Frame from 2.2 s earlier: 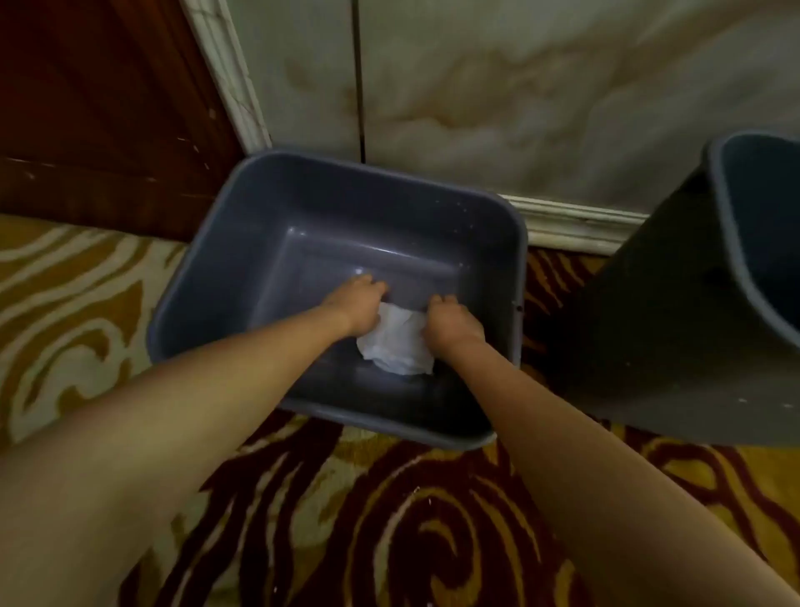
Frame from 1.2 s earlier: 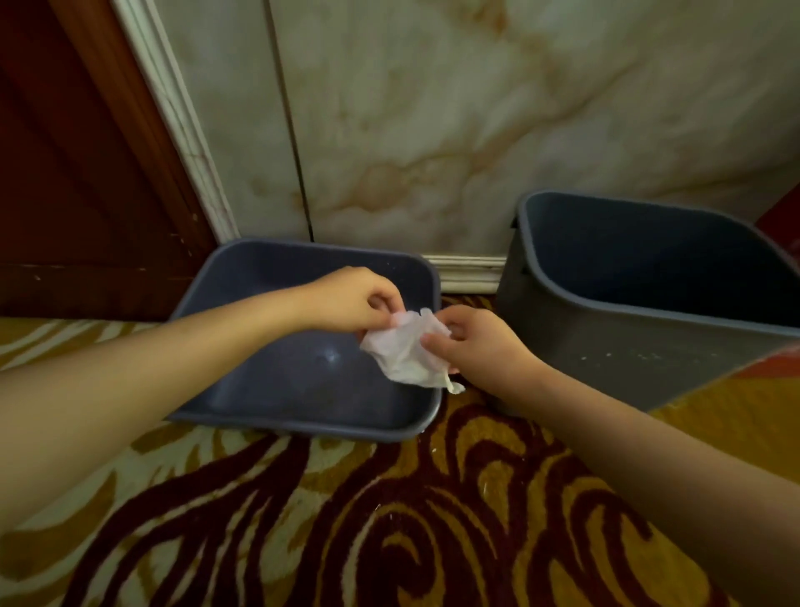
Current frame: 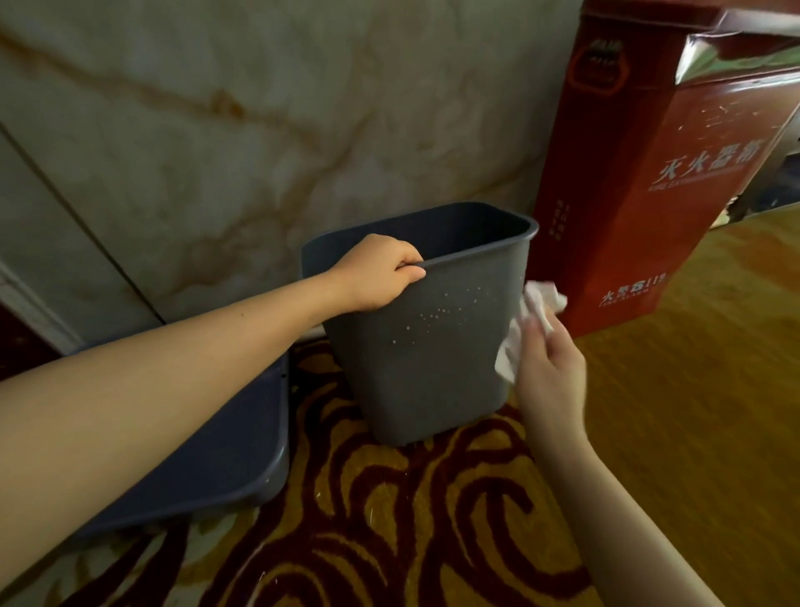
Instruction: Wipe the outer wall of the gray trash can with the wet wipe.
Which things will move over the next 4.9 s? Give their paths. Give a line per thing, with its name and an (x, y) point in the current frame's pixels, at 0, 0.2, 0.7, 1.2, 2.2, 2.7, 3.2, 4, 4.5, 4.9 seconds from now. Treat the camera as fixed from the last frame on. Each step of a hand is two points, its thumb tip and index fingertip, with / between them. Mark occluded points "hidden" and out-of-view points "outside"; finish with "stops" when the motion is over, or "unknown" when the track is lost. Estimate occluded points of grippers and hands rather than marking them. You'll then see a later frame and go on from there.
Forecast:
white wet wipe: (528, 328) (480, 247) (494, 269) (528, 317) (415, 332) (534, 384) (568, 359) (557, 381) (494, 417) (509, 306)
gray trash can: (425, 323) (426, 332) (450, 355) (440, 354) (453, 356) (453, 347) (454, 350) (471, 334) (460, 321) (431, 316)
left hand: (422, 265)/(425, 268) (410, 239)/(409, 245) (398, 264)/(403, 280) (398, 262)/(400, 265) (415, 262)/(409, 261) (438, 257)/(430, 256) (449, 256)/(440, 256) (478, 249)/(475, 255) (491, 294)/(493, 294) (434, 276)/(440, 262)
right hand: (532, 313)/(524, 287) (427, 273)/(436, 241) (465, 280)/(484, 243) (454, 304)/(465, 271) (399, 348)/(396, 315) (517, 397)/(532, 365) (577, 361)/(583, 341) (565, 381)/(575, 363) (497, 411)/(506, 407) (517, 301)/(525, 291)

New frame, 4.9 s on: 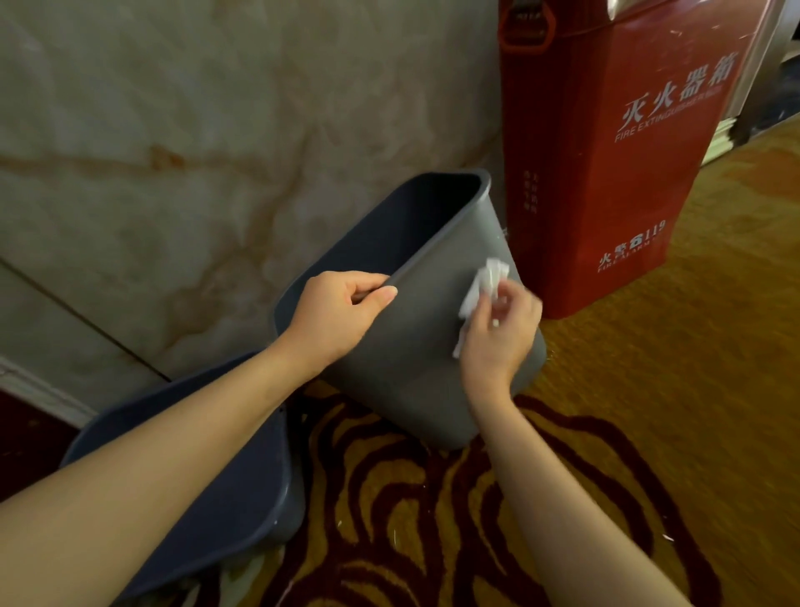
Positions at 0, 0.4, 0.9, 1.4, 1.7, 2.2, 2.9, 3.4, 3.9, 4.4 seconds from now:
white wet wipe: (482, 298) (463, 244) (482, 323) (399, 252) (372, 267) (527, 295) (348, 304) (504, 351) (378, 250) (525, 362)
gray trash can: (419, 319) (396, 321) (379, 343) (396, 333) (451, 318) (420, 325) (447, 331) (419, 326) (434, 356) (423, 387)
left hand: (389, 285)/(396, 268) (338, 306)/(353, 293) (380, 171)/(392, 230) (397, 212)/(408, 225) (372, 237)/(389, 257) (334, 259)/(352, 272) (359, 249)/(378, 277) (349, 217)/(363, 228) (367, 240)/(389, 255) (390, 224)/(398, 266)
right hand: (489, 291)/(497, 278) (479, 237)/(468, 266) (497, 308)/(490, 341) (410, 254)/(395, 234) (378, 279)/(380, 230) (533, 295)/(540, 273) (357, 297)/(349, 271) (512, 343)/(522, 309) (391, 241)/(382, 220) (537, 345)/(522, 379)

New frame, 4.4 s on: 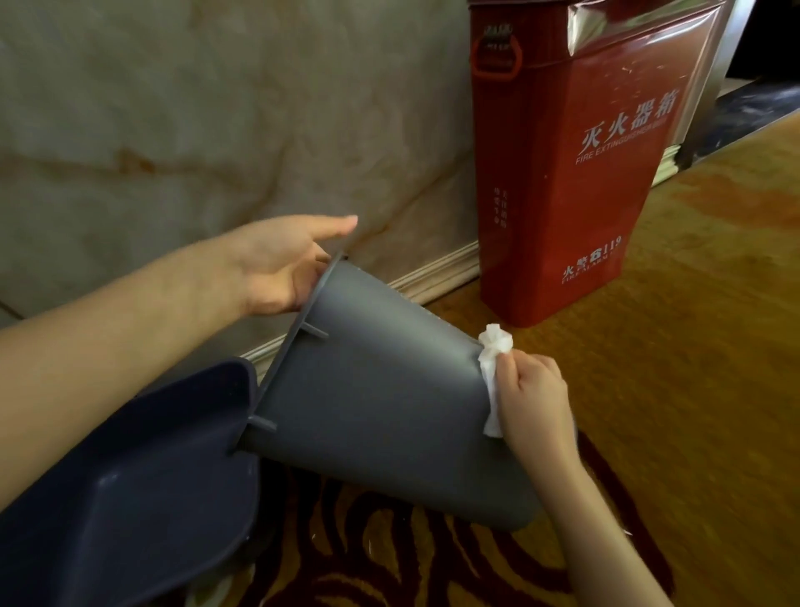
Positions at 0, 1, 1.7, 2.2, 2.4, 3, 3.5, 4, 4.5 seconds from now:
white wet wipe: (495, 369) (467, 345) (381, 262) (449, 338) (454, 352) (446, 292) (470, 284) (395, 254) (392, 263)
gray trash can: (400, 394) (379, 366) (378, 368) (359, 360) (357, 361) (374, 353) (377, 353) (382, 353) (387, 353)
left hand: (368, 237)/(375, 277) (333, 325)/(358, 336) (327, 345)/(346, 348) (338, 221)/(340, 250) (357, 232)/(351, 249) (355, 256)/(378, 245) (357, 271)/(385, 277) (360, 266)/(394, 274) (370, 259)/(401, 273)
right hand: (507, 352)/(493, 385) (476, 349)/(478, 323) (389, 268)/(390, 239) (457, 334)/(462, 320) (459, 345)/(461, 328) (442, 314)/(460, 279) (480, 282)/(471, 283) (387, 288)/(403, 238) (401, 287)/(399, 254)

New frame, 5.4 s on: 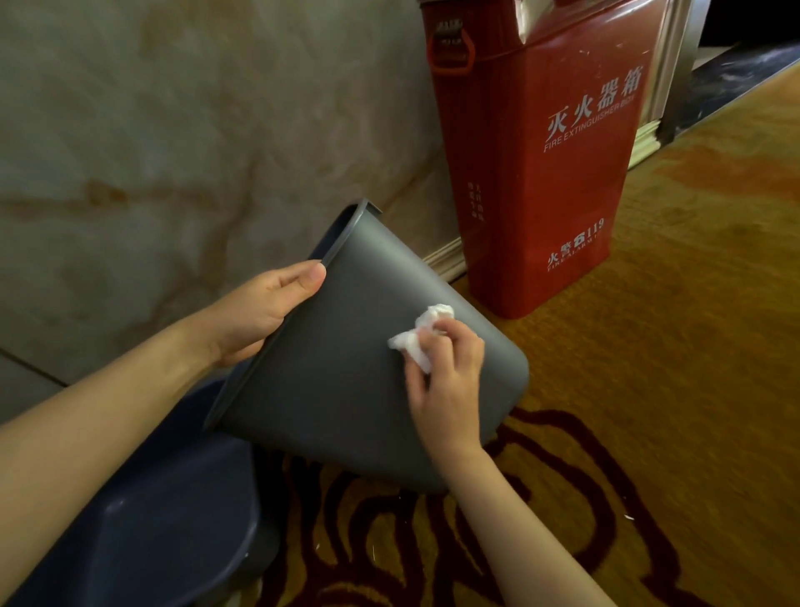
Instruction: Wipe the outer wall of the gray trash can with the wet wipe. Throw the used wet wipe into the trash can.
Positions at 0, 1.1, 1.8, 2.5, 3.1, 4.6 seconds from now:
white wet wipe: (422, 335) (409, 343) (483, 337) (389, 284) (429, 370) (217, 485)
gray trash can: (365, 360) (334, 376) (360, 338) (361, 357) (327, 395) (290, 367)
left hand: (325, 270)/(359, 280) (292, 241)/(306, 255) (283, 257)/(319, 287) (268, 313)/(299, 325) (306, 260)/(303, 271) (110, 390)/(136, 373)
right hand: (412, 349)/(421, 333) (391, 362)/(392, 345) (470, 351)/(473, 319) (393, 285)/(378, 292) (426, 361)/(417, 346) (204, 466)/(202, 481)

